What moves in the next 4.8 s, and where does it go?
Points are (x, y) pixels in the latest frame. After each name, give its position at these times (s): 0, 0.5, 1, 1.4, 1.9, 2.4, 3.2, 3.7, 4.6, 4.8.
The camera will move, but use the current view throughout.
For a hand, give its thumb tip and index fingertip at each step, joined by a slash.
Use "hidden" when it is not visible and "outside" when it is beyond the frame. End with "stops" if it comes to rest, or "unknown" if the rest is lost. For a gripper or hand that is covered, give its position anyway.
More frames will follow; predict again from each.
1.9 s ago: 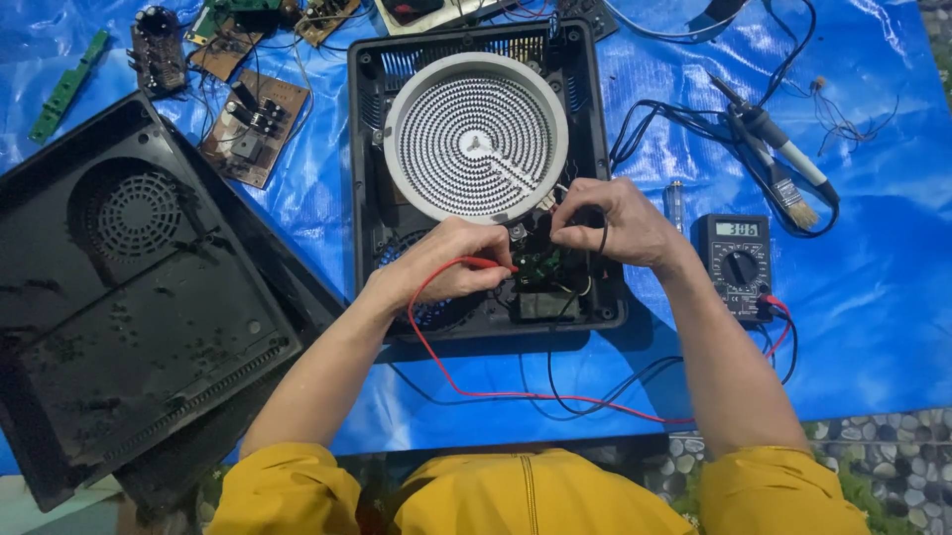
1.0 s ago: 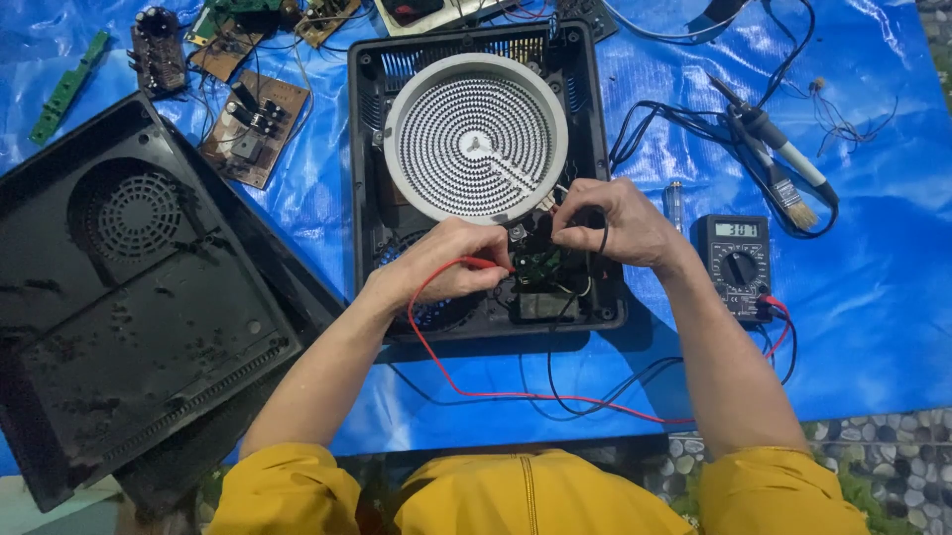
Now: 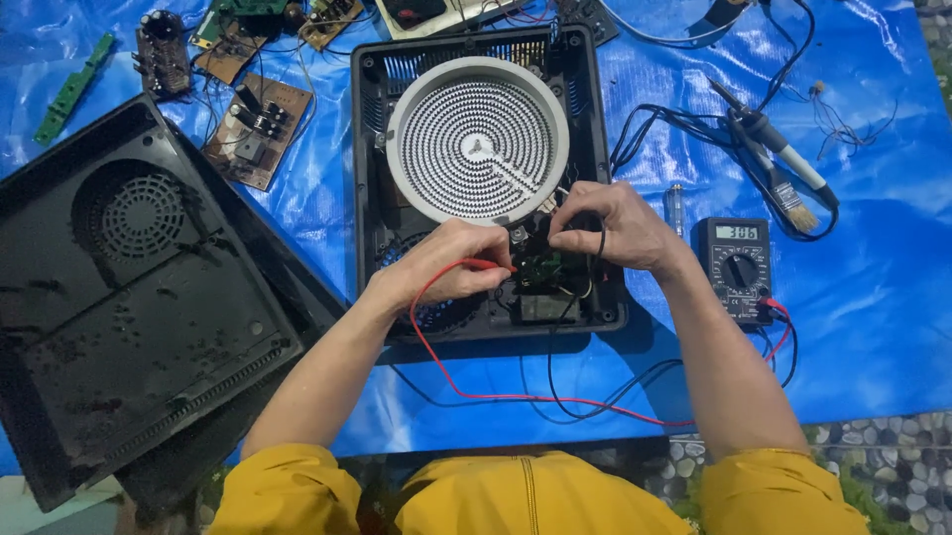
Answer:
red multimeter probe: (482, 265) (481, 264) (478, 260) (526, 256) (729, 234) (649, 250) stops
black multimeter probe: (582, 223) (580, 223) (585, 217) (620, 216) (648, 213) (670, 210) stops
small screwdriver with clear handle: (675, 210) (675, 210) (675, 210) (675, 210) (675, 210) (675, 210) (675, 210) (675, 210) (655, 225) (672, 208)
left hand: (503, 278)/(503, 270) (504, 279)/(504, 269) (502, 275)/(503, 268) (551, 255)/(559, 245) (742, 187)/(725, 167) (615, 221)/(618, 205) (651, 384)/(647, 378) (652, 395)/(625, 372) (414, 97)/(419, 90) (409, 101)/(412, 93)
right hand: (555, 244)/(555, 235) (552, 246)/(554, 238) (556, 242)/(558, 231) (595, 222)/(593, 210) (751, 214)/(744, 177) (643, 311)/(643, 276) (690, 228)/(701, 212) (689, 219)/(695, 216) (655, 251)/(669, 247) (679, 233)/(680, 224)

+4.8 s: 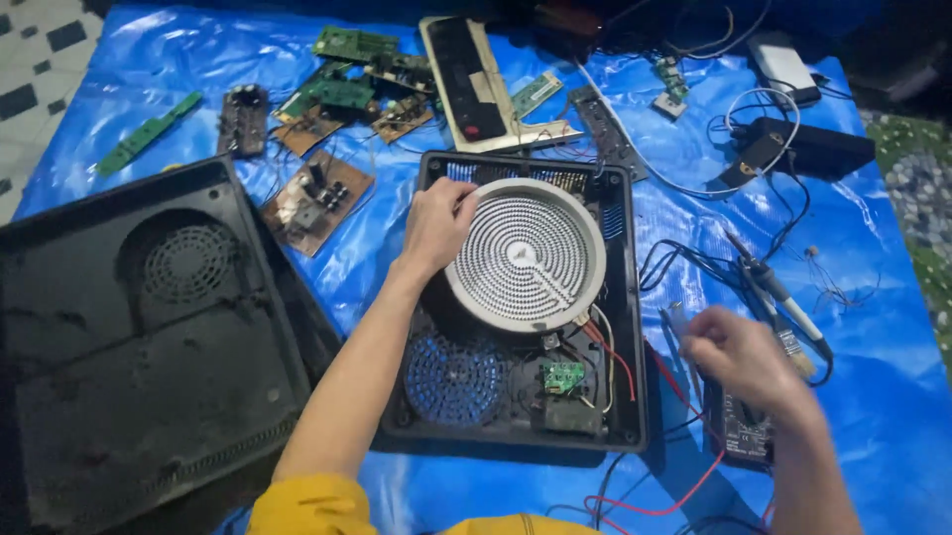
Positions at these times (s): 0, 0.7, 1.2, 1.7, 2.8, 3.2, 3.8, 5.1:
small screwdriver with clear handle: (680, 325) (642, 159) (629, 157) (560, 188) (646, 297) (619, 281) (618, 289) (626, 289)
left hand: (471, 198)/(472, 192) (483, 198)/(483, 194) (483, 197)/(483, 191) (439, 194)/(442, 186) (490, 232)/(487, 217) (521, 312)/(506, 293) stops
right hand: (691, 349)/(689, 341) (651, 149)/(676, 106) (629, 146)/(652, 112) (557, 169)/(572, 136) (643, 290)/(641, 270) (617, 284)/(622, 267) (620, 288)/(626, 272) (632, 282)/(631, 271)

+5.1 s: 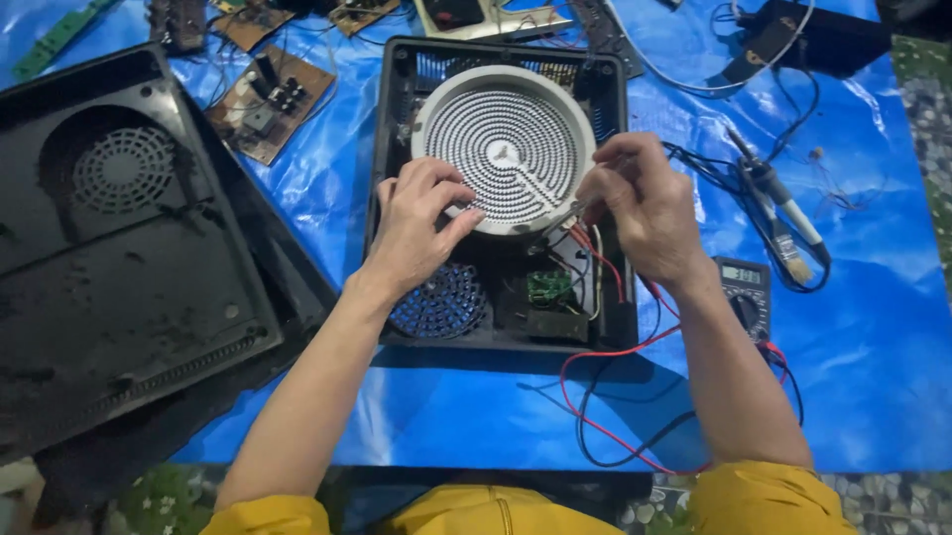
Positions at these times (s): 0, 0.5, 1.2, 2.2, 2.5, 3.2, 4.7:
small screwdriver with clear handle: (597, 193) (594, 195) (571, 212) (570, 207) (569, 205) hidden (557, 217)
left hand: (486, 215)/(472, 200) (485, 213)/(470, 200) (489, 217)/(474, 203) (489, 218)/(474, 205) (480, 224)/(471, 210) (433, 185)/(397, 143) (426, 168)/(419, 145)
right hand: (598, 169)/(598, 157) (600, 169)/(593, 160) (586, 163)/(558, 177) (534, 185)/(531, 240) (599, 144)/(559, 165) (531, 165)/(572, 175) (551, 204)/(558, 199)

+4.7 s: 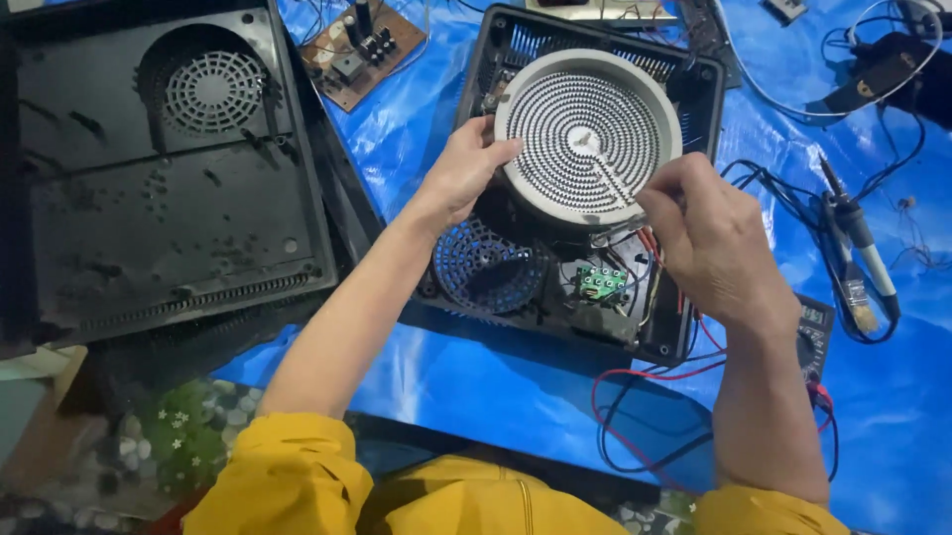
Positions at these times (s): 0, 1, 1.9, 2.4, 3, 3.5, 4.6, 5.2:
small screwdriver with clear handle: (652, 213) (668, 183) (653, 203) (640, 221) (643, 219) (657, 211) (664, 192) (664, 210)
right hand: (648, 199)/(657, 195) (668, 194)/(681, 146) (642, 187)/(651, 169) (644, 228)/(632, 201) (652, 204)/(642, 177) (666, 185)/(665, 169) (660, 190)/(660, 156) (641, 224)/(652, 180)

